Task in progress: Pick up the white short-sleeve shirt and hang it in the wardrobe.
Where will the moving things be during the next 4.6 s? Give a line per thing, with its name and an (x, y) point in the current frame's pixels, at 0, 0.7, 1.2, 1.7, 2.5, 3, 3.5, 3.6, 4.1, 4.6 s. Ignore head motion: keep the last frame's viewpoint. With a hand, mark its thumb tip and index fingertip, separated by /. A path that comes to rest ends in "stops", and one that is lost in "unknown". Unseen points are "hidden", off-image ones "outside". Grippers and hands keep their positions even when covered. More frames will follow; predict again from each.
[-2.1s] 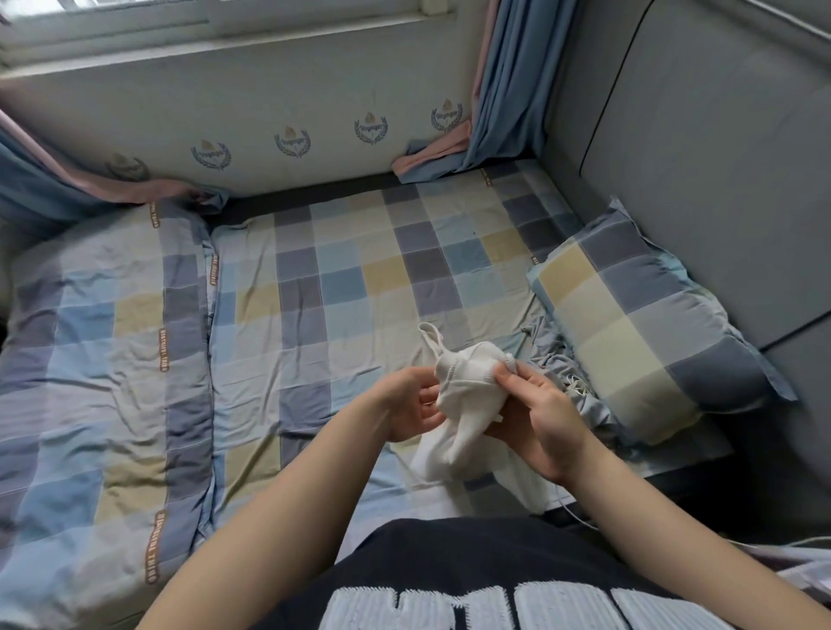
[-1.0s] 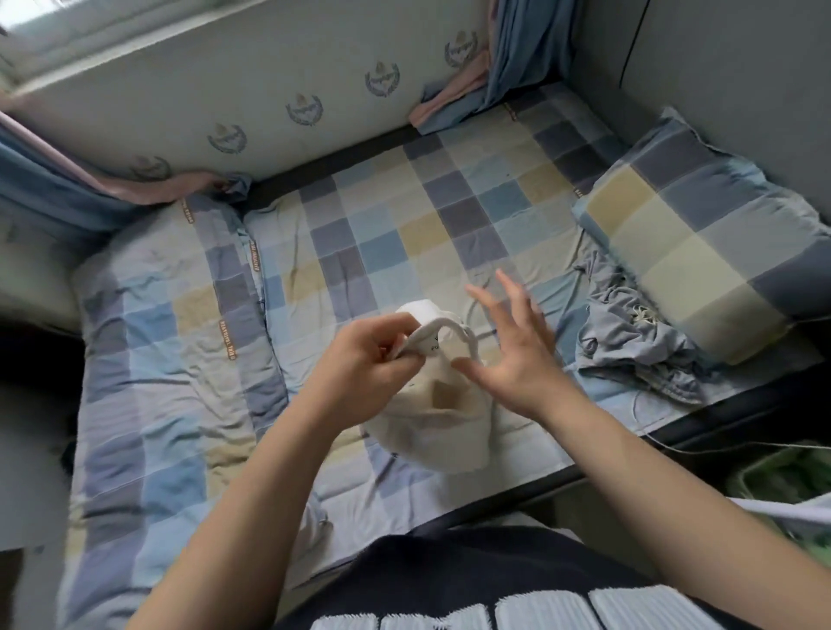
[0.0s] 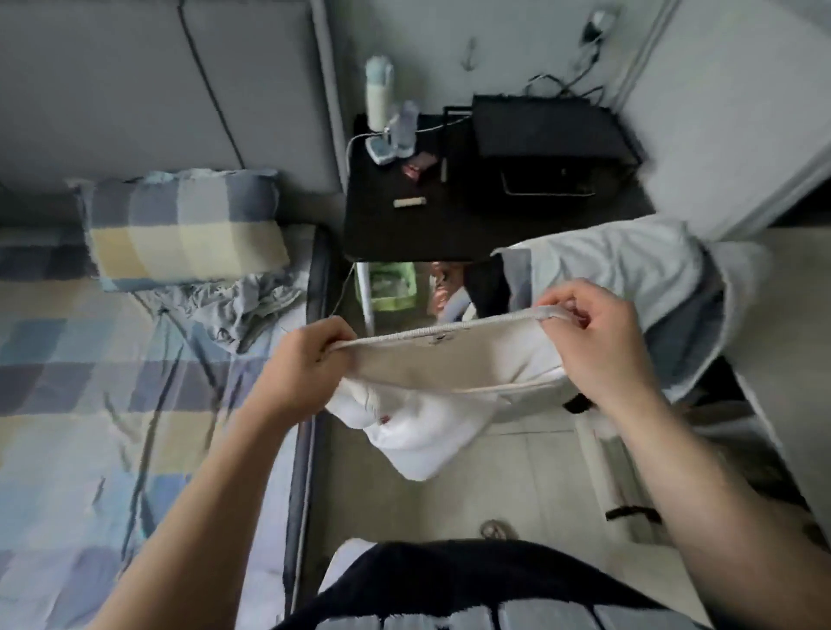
white short-sleeve shirt: (431, 405) outside outside hidden hidden hidden hidden hidden outside outside
left hand: (340, 355)/(350, 359) outside unknown
right hand: (545, 319)/(532, 310) outside unknown

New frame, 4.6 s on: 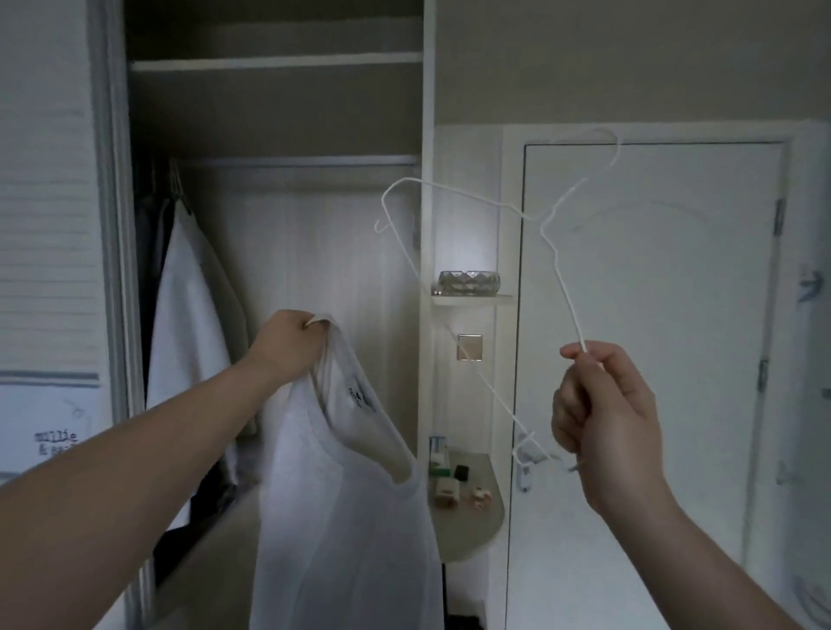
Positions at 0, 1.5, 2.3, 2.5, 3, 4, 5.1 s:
white short-sleeve shirt: (340, 533) outside outside outside outside outside outside
white wire hanger: (506, 279) outside outside outside outside outside outside
left hand: (318, 320)/(316, 347) outside outside outside outside outside outside
right hand: (577, 360)/(560, 360) outside outside outside outside outside outside

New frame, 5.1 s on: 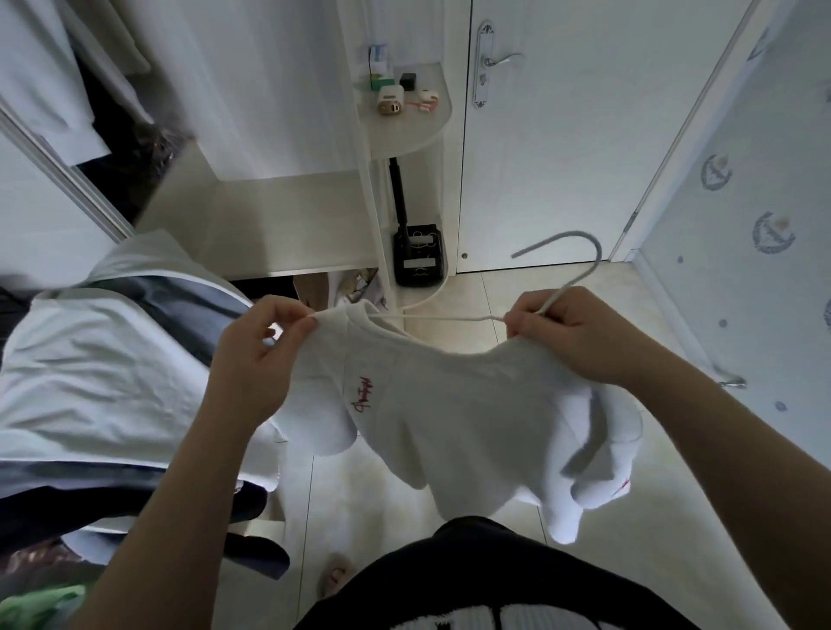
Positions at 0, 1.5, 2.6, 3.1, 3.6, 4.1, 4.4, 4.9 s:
white short-sleeve shirt: (461, 416) (444, 449) (413, 385) (428, 384) (432, 392) (415, 393) (400, 368) (323, 265)
white wire hanger: (519, 338) (474, 365) (395, 262) (422, 241) (464, 245) (408, 257) (383, 226) (305, 125)
left hand: (309, 317)/(315, 319) (399, 333)/(400, 320) (286, 282)/(294, 286) (318, 286)/(308, 249) (217, 245)/(232, 276) (308, 273)/(312, 279) (278, 240)/(281, 242) (207, 150)/(207, 160)
right hand: (504, 317)/(511, 344) (459, 332)/(454, 349) (525, 255)/(542, 264) (514, 237)/(519, 262) (550, 247)/(543, 265) (501, 255)/(500, 274) (495, 251)/(534, 269) (395, 133)/(419, 156)

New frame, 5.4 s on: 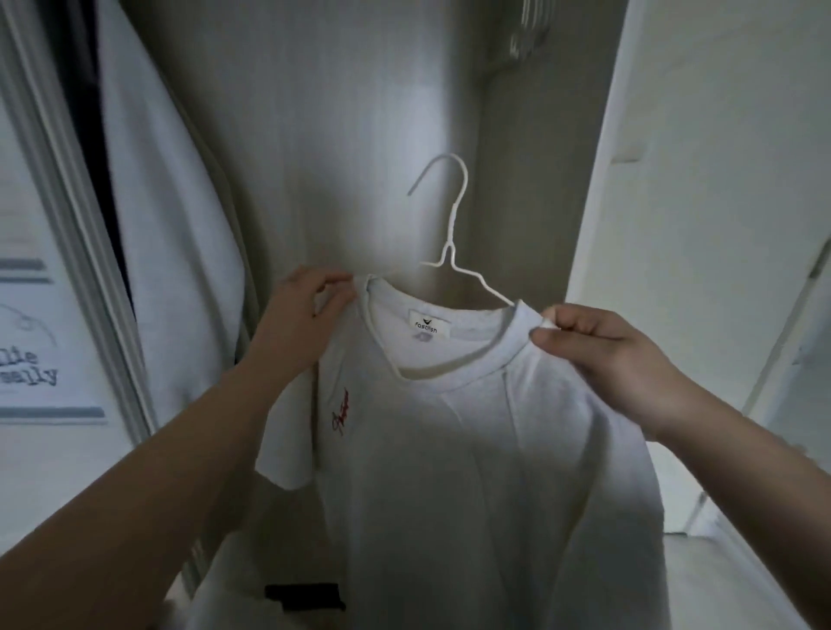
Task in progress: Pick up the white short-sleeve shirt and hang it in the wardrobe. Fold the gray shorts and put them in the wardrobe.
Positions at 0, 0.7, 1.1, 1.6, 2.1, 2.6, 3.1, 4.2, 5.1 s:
white short-sleeve shirt: (467, 494) (374, 219) (347, 138) (317, 128) (275, 148) (192, 155) (176, 145) hidden hidden
white wire hanger: (445, 292) (341, 16) outside outside outside outside outside hidden hidden
left hand: (347, 290)/(349, 282) (370, 116)/(345, 128) (320, 74)/(322, 46) (287, 53)/(288, 45) (246, 72)/(245, 67) (153, 74)/(154, 65) (142, 86)/(135, 68) unknown
right hand: (534, 334)/(552, 360) (361, 23)/(367, 41) outside outside (289, 15)/(292, 11) (168, 5)/(163, 4) (118, 0)/outside unknown

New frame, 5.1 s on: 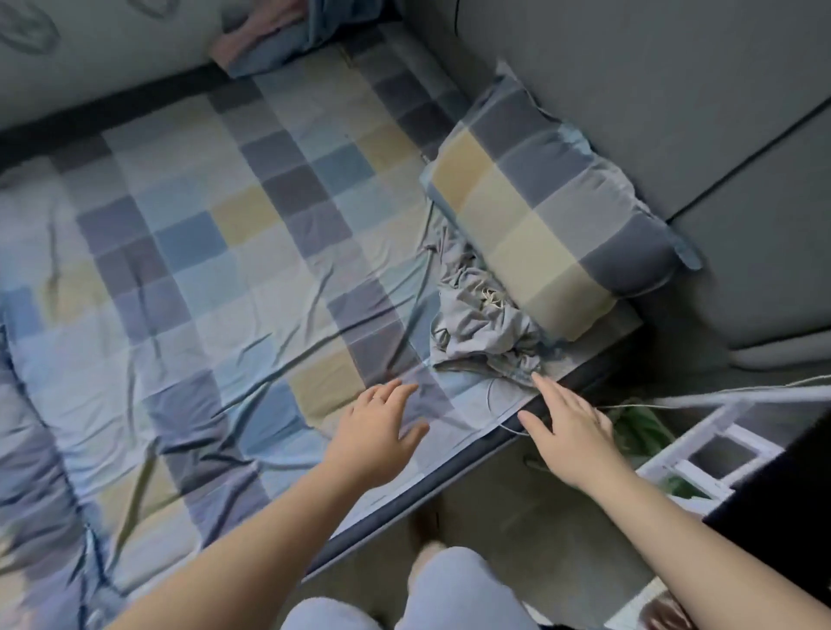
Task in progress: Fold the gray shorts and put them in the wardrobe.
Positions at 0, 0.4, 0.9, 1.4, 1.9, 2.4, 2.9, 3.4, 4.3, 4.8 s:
gray shorts: (478, 318) (478, 318) (470, 321) (417, 349) (159, 588) outside outside outside outside outside
left hand: (426, 419)/(415, 381) (447, 403)/(445, 382) (435, 359)/(442, 345) (352, 381)/(369, 361) (160, 483)/(176, 461) outside outside outside outside outside
right hand: (521, 408)/(533, 371) (486, 377)/(489, 354) (496, 365)/(497, 352) (442, 391)/(441, 363) (329, 477)/(323, 458) outside outside outside (200, 315)/(191, 304) (223, 304)/(180, 311)

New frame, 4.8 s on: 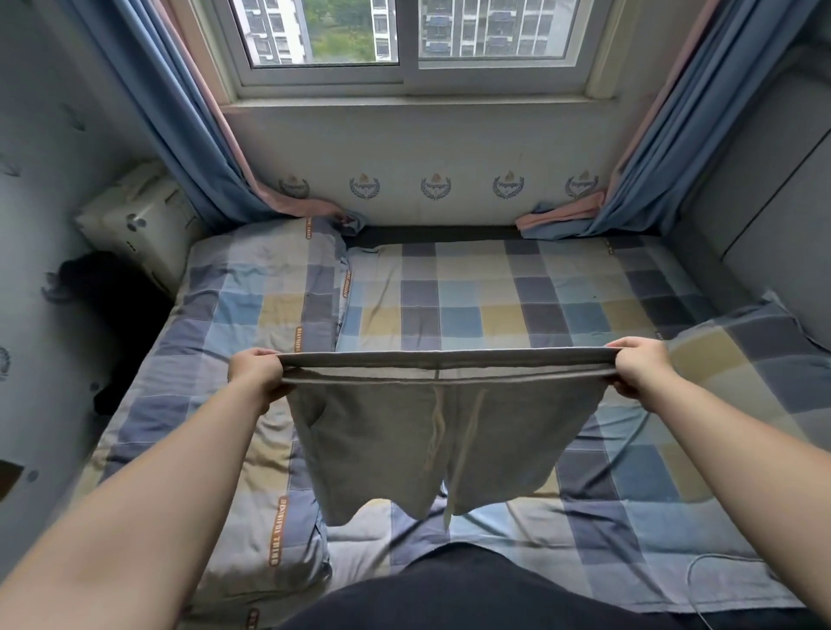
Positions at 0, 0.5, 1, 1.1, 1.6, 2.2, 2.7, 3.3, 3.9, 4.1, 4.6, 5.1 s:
gray shorts: (441, 429) (443, 402) (442, 374) (444, 379) (441, 413) (442, 408) (489, 437) (535, 333) (518, 438) (511, 504) (502, 504) (497, 510)
left hand: (273, 366)/(284, 355) (308, 358)/(308, 329) (312, 338)/(321, 342) (330, 347)/(346, 348) (441, 344)/(442, 338) (448, 366)/(459, 343) (473, 399)/(469, 356) (486, 307)/(489, 303) (477, 482)/(481, 474) (468, 574)/(472, 569) (457, 536)/(457, 534) (455, 478)/(437, 470)
right hand: (626, 363)/(600, 356) (576, 357)/(568, 339) (580, 326)/(583, 335) (568, 322)/(574, 330) (466, 334)/(462, 332) (487, 411)/(482, 320) (525, 404)/(513, 383) (582, 310)/(572, 295) (572, 491)/(554, 469) (565, 586)/(548, 566) (531, 527)/(533, 515) (520, 470)/(533, 462)

